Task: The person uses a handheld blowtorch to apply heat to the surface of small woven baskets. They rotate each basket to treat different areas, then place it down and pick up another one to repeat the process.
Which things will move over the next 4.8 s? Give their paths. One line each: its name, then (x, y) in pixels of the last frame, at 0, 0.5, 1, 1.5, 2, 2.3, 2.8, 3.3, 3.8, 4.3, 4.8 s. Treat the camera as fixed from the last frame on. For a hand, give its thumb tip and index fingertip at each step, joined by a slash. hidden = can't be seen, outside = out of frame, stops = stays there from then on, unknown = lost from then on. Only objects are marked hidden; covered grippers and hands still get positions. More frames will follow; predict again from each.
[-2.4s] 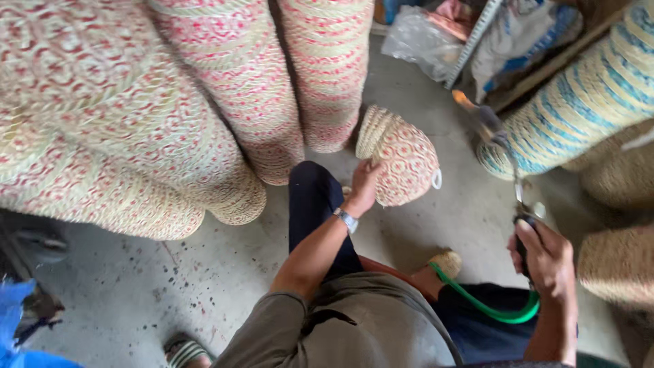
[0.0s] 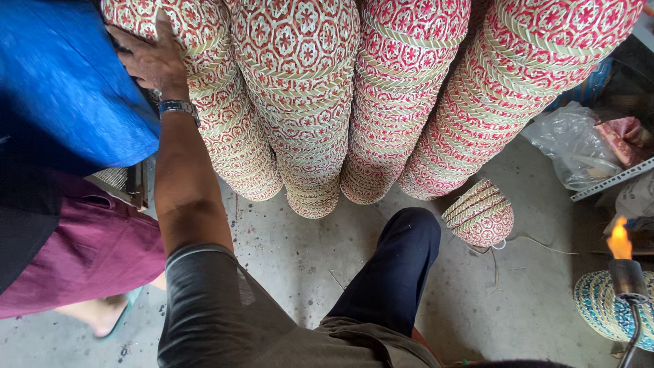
gas blowtorch with green hose: hidden hidden hidden outside (625, 312) (610, 306) (606, 303) (610, 333) (609, 330) outside (610, 362)
red-patterned woven basket with loop: (465, 204) (465, 204) (465, 204) (465, 204) (467, 189) (460, 198) (472, 250) (498, 276) (504, 273) (523, 288) (523, 200)
red-patterned woven basket with loop: (473, 210) (473, 210) (473, 210) (473, 210) (481, 197) (480, 206) (522, 261) (592, 313) (650, 354) (620, 359) (620, 359)
nested red-patterned woven baskets: (486, 218) (486, 218) (486, 218) (486, 218) (491, 213) (496, 221) (554, 277) outside outside stops
left hand: (160, 13)/(105, 28) (180, 56)/(135, 56) (353, 190)/(326, 173) (497, 248)/(507, 230) (479, 199)/(466, 177) (479, 199)/(468, 189) (510, 267)/(508, 272) (548, 307)/(540, 311) (542, 305)/(542, 307) (527, 291)/(515, 289) (524, 174)/(514, 179)

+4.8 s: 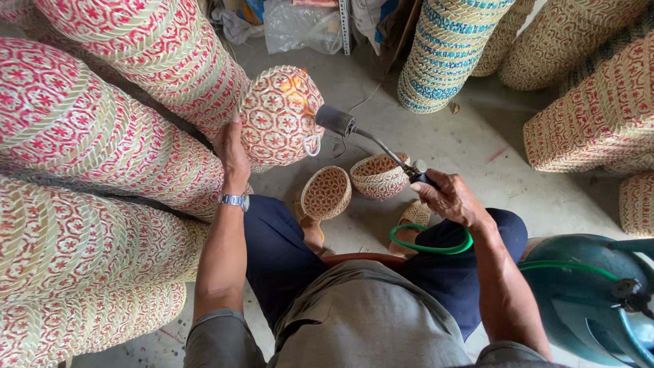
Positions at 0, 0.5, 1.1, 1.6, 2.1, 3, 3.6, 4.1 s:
gas blowtorch with green hose: (393, 155) (387, 157) (387, 169) (408, 137) (397, 130) (407, 134) (402, 141) (379, 143)
red-patterned woven basket with loop: (280, 116) (267, 107) (265, 91) (278, 108) (292, 109) (293, 111) (281, 98) (273, 111)
left hand: (233, 118)/(242, 122) (211, 126)/(229, 111) (211, 119)/(229, 102) (222, 110)/(235, 108) (258, 118)/(264, 130) (259, 120)/(269, 121) (241, 121)/(248, 108) (289, 137)/(292, 129)
right hand: (415, 184)/(425, 191) (407, 189)/(420, 195) (409, 200)/(421, 202) (427, 170)/(436, 186) (416, 165)/(426, 165) (425, 164)/(435, 176) (420, 165)/(432, 179) (403, 171)/(415, 171)

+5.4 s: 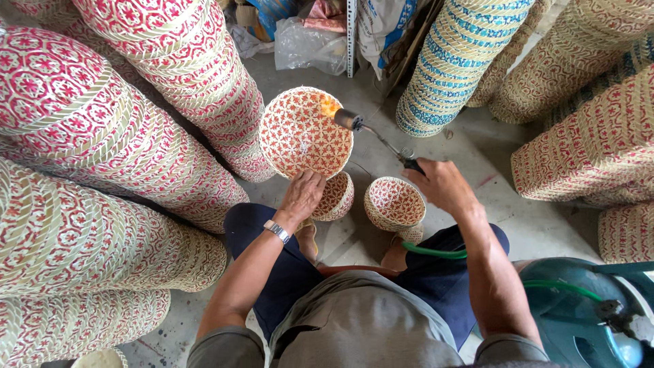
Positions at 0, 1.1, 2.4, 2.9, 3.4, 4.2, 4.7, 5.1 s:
gas blowtorch with green hose: (388, 146) (427, 134) (445, 154) (447, 153) (451, 143) (372, 141) (383, 156) (386, 165)
red-patterned woven basket with loop: (306, 134) (374, 194) (323, 144) (325, 139) (319, 127) (340, 112) (303, 99) (295, 107)
left hand: (318, 187)/(321, 181) (338, 175)/(323, 148) (321, 179)/(325, 169) (325, 171)/(328, 164) (323, 166)/(327, 159) (322, 155)/(315, 141) (297, 149)/(280, 135) (291, 155)/(276, 142)
right hand: (402, 172)/(413, 172) (416, 176)/(429, 176) (448, 190)/(439, 200) (449, 191)/(441, 199) (454, 185)/(445, 192) (382, 176)/(391, 176) (396, 193)/(404, 193) (407, 191)/(410, 195)

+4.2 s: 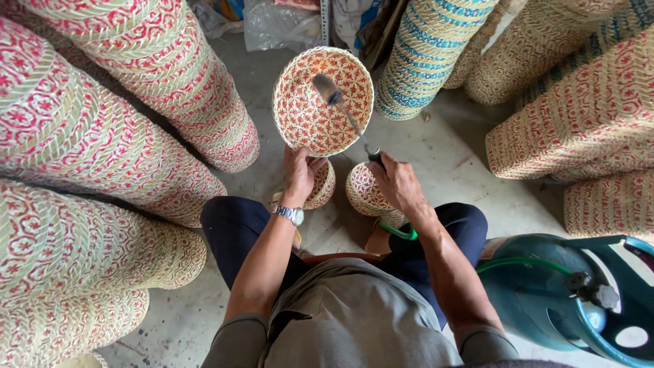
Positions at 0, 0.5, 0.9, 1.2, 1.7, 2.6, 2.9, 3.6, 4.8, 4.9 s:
gas blowtorch with green hose: (358, 131) (369, 147) (372, 156) (390, 135) (395, 141) (368, 140) (371, 143) (423, 109) (349, 150) (334, 159)
red-patterned woven basket with loop: (323, 101) (284, 87) (276, 96) (275, 96) (279, 97) (321, 120) (305, 123) (350, 144) (295, 119) (296, 118)
left hand: (306, 146)/(299, 132) (280, 141)/(261, 127) (274, 148)/(258, 134) (270, 146)/(261, 135) (262, 141)/(262, 131) (302, 159)/(303, 150) (295, 162)/(294, 151) (324, 177)/(315, 163) (281, 160)/(269, 151) (282, 161)/(266, 152)
right hand: (369, 167)/(378, 167) (383, 184)/(392, 184) (394, 181)/(398, 185) (405, 169)/(410, 184) (413, 171)/(418, 189) (384, 174)/(391, 177) (380, 177)/(389, 177) (396, 146)/(404, 154) (365, 181)/(371, 178) (359, 184)/(365, 181)

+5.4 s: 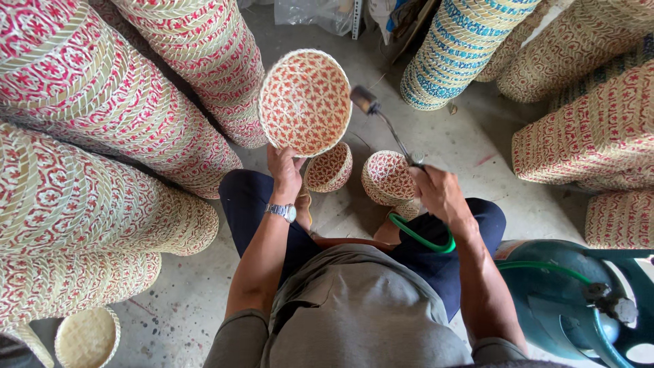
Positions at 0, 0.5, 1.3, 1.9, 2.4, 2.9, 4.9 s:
gas blowtorch with green hose: (396, 139) (351, 149) (416, 106) (417, 136) (409, 135) (394, 162) hidden
red-patterned woven basket with loop: (305, 103) (331, 118) (346, 139) (292, 109) (286, 108) (283, 100) outside
left hand: (295, 149)/(281, 132) (307, 155)/(302, 140) (366, 196)/(363, 180) (244, 120)/(252, 116) (239, 119)/(250, 109) (238, 120)/(250, 107) outside
right hand: (410, 171)/(414, 183) (382, 177)/(385, 175) (399, 145)/(405, 158) (432, 167)/(437, 186) (429, 171)/(437, 189) (415, 187)/(429, 204) unknown

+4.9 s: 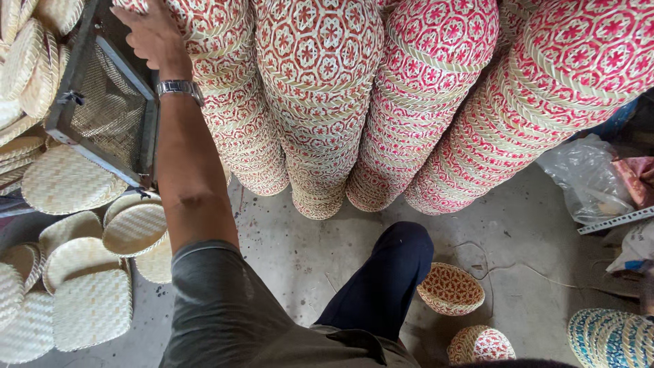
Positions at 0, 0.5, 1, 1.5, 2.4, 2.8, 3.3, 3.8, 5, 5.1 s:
gas blowtorch with green hose: hidden hidden hidden outside (623, 356) (625, 360) outside outside outside outside
red-patterned woven basket with loop: (451, 289) (451, 289) (451, 289) (451, 289) (453, 289) (504, 261) (524, 223) (537, 201) (539, 211) (539, 213)

